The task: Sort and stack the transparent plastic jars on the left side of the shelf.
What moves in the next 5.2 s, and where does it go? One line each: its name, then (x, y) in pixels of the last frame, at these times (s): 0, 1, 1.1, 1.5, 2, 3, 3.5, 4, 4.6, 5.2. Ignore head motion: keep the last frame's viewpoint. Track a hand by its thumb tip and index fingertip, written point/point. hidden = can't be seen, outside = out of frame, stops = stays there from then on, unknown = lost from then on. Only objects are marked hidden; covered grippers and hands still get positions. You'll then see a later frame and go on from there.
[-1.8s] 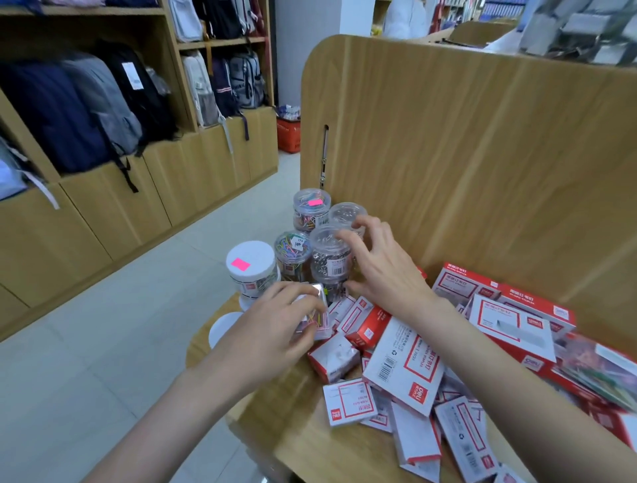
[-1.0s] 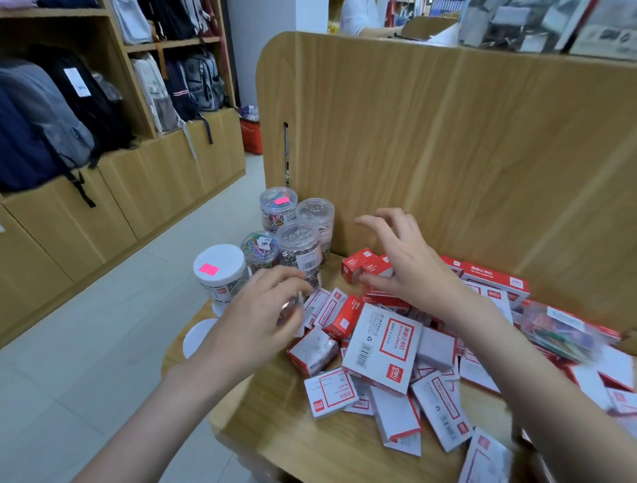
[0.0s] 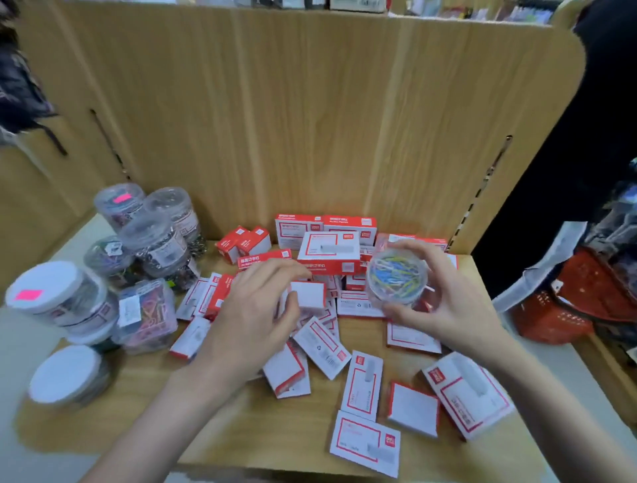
clear round jar of colored paper clips: (397, 278) (82, 228) (82, 234) (78, 232) (92, 238) stops
white-lidded jar with pink sticker: (55, 294) (63, 289) (66, 287) (65, 284) (77, 286) (72, 292) (59, 293) stops
left hand: (294, 288)/(309, 275) (59, 298)/(47, 274) (61, 295)/(43, 266) (51, 293)/(39, 249) (90, 319)/(60, 266) (92, 314)/(64, 261) (112, 285)/(135, 248) (122, 279)/(153, 251) (160, 276)/(185, 257) (206, 306)/(227, 282)
right hand: (379, 310)/(385, 247) (67, 251)/(71, 199) (63, 253)/(66, 200) (58, 249)/(78, 213) (93, 254)/(99, 223) (187, 289)/(188, 258) (187, 268)/(195, 259) (231, 242)/(209, 236) (239, 236)/(210, 226) (251, 290)/(244, 254)

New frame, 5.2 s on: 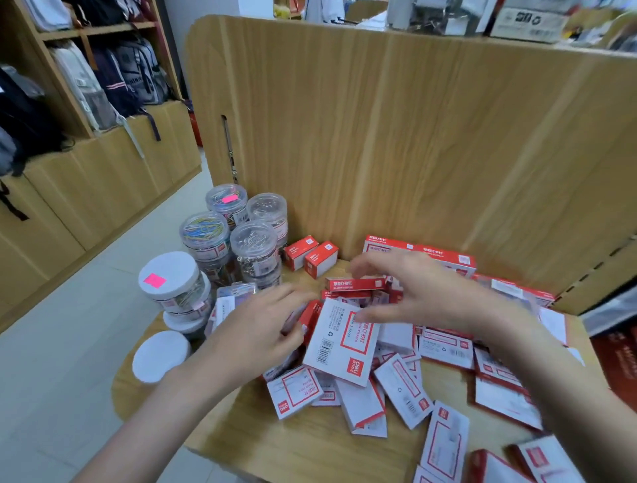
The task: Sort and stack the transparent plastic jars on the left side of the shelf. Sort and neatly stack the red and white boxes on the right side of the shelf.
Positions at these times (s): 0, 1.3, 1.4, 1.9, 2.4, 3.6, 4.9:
large red and white staple box, barcode side showing: (342, 341) (457, 376) stops
small red and white box: (360, 401) (358, 396) (360, 378) (339, 257) hidden (330, 259) (330, 259)
small red and white box: (295, 390) (301, 378) (297, 359) (284, 294) (307, 275) (311, 235) (311, 235)
small red and white box: (307, 317) (307, 317) (307, 317) (307, 317) (307, 317) (303, 317) (332, 238)
left hand: (303, 323)/(320, 300) (321, 402)/(314, 352) (318, 382)/(309, 331) (296, 306)/(293, 258) (315, 283)/(309, 240) (265, 300)/(275, 293) (290, 305)/(299, 297)
right hand: (352, 319)/(345, 278) (361, 417)/(353, 374) (356, 407)/(354, 366) (334, 265)/(344, 241) (329, 277)/(319, 251) (300, 348)/(317, 302) (364, 286)/(352, 272)

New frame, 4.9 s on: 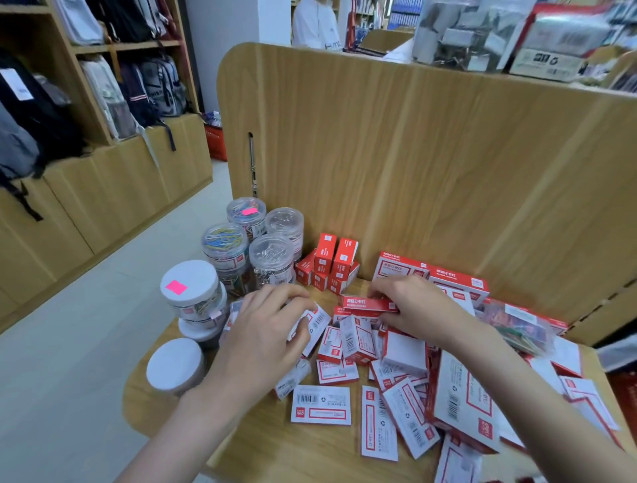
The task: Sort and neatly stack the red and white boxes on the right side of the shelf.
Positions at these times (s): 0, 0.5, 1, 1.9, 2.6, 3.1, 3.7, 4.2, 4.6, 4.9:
large red and white staple box: (456, 300) (424, 299) (447, 304) (499, 363) (505, 378) (498, 381) stops
small red and white box: hidden hidden hidden (434, 326) (439, 313) (350, 269) (335, 291) (331, 292) (324, 288) (322, 285)
small red and white box: hidden hidden hidden (429, 301) (429, 301) (417, 298) (419, 309) (413, 248) (359, 253) (356, 244)
large red and white staple box: (368, 305) (374, 296) (376, 298) (387, 296) (380, 296) stops
left hand: (306, 318)/(314, 310) (359, 304)/(365, 279) (368, 297)/(373, 276) (381, 300)/(387, 278) (441, 314)/(437, 289) (347, 274)/(340, 257) (338, 295)/(322, 280) (328, 298)/(315, 289) (324, 302)/(308, 288) (320, 300)/(306, 286)
right hand: (377, 303)/(366, 289) (393, 293)/(393, 273) (439, 331)/(436, 286) (493, 354)/(488, 321) (503, 356)/(491, 330) (412, 302)/(402, 278) (418, 297)/(404, 278) (414, 251)/(414, 232) (373, 249)/(360, 249) (366, 246)/(356, 241)

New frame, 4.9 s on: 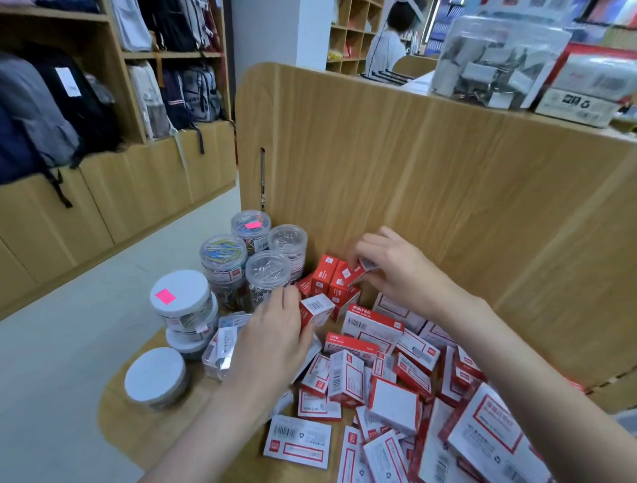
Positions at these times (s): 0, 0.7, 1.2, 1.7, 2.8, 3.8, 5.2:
small red and white box: (317, 311) (319, 313) (328, 284) (331, 255) stops
small red and white box: (356, 272) (337, 284) (341, 284) stops
small red and white box: (346, 376) (346, 376) (346, 376) (346, 376) (346, 376) (340, 375) (318, 317)
left hand: (312, 326)/(299, 310) (319, 313)/(304, 298) (313, 299)/(305, 276) (291, 314)/(297, 289) (339, 371)/(348, 334) (358, 398)/(351, 336) (299, 330)/(307, 285)
right hand: (367, 274)/(356, 269) (354, 288)/(337, 289) (336, 288)/(332, 266) (371, 263)/(372, 257) (415, 374)/(415, 349) (415, 397)/(420, 349) (334, 291)/(330, 279)

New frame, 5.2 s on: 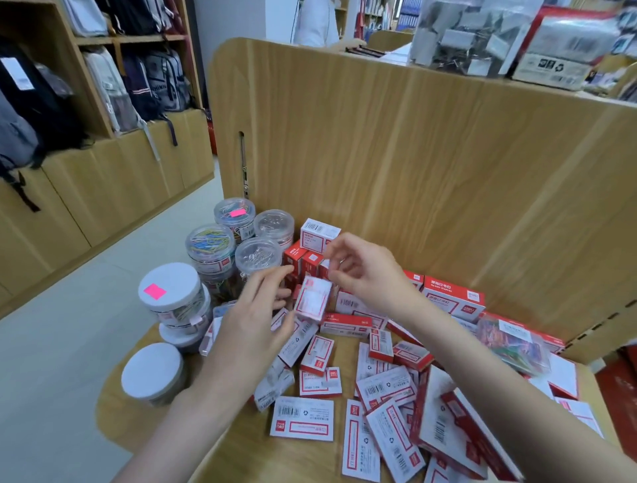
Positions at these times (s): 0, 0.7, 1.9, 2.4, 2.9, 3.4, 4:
small red and white box with glossy tape: (273, 384) (273, 384) (304, 323) (307, 276) stops
bunch of flat red and white staple boxes: hidden (284, 336) (284, 336) (284, 336) (288, 355) (294, 343) (391, 300)
clear rectangular case of colored paper clips: (216, 330) hidden (242, 320) (241, 322) (241, 323) (240, 323) (241, 334)
left hand: (295, 313)/(299, 268) (268, 321)/(272, 310) (229, 355)/(252, 335) (230, 357)/(253, 336) (229, 357)/(251, 337) (227, 357)/(251, 336) (240, 344)/(258, 324)
right hand: (327, 272)/(322, 260) (315, 309)/(329, 286) (307, 335)/(312, 309) (302, 319)/(306, 310) (279, 392)/(282, 361) (276, 360)/(291, 324) (376, 305)/(383, 276)

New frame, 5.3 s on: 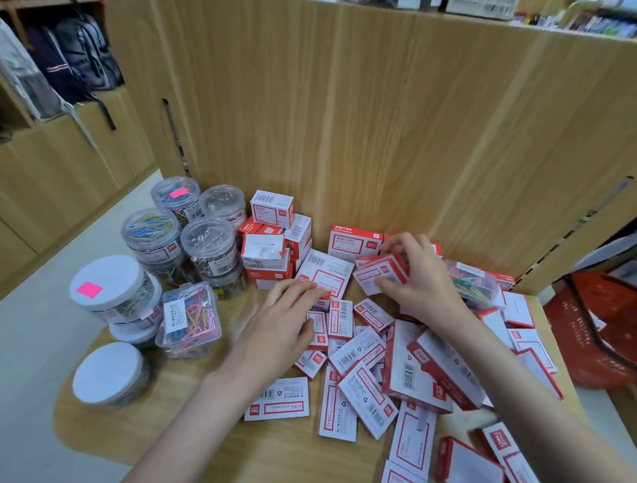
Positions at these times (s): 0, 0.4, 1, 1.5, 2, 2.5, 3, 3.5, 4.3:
large red and white staple box: (324, 273) (324, 273) (324, 273) (324, 273) (315, 274) (349, 262) (348, 261) (351, 256) (351, 256)
slim red and white staple box: (318, 300) (318, 300) (318, 300) (318, 300) (318, 300) (298, 304) (303, 304) (345, 281) (462, 305)
bunch of flat red and white staple boxes: (381, 273) (387, 289) (378, 317) (357, 373) stops
left hand: (306, 325)/(322, 293) (362, 311)/(360, 256) (342, 342)/(344, 295) (303, 327)/(305, 293) (293, 315)/(285, 255) (271, 312)/(292, 286) (291, 312)/(297, 293) (323, 288)/(335, 268) (409, 313)/(421, 297)
right hand: (379, 276)/(379, 250) (384, 299)/(394, 272) (379, 336)/(380, 309) (344, 385)/(348, 337) (315, 298)/(326, 262) (360, 258)/(360, 241) (374, 255)/(371, 247) (360, 287)/(358, 269) (474, 317)/(477, 311)

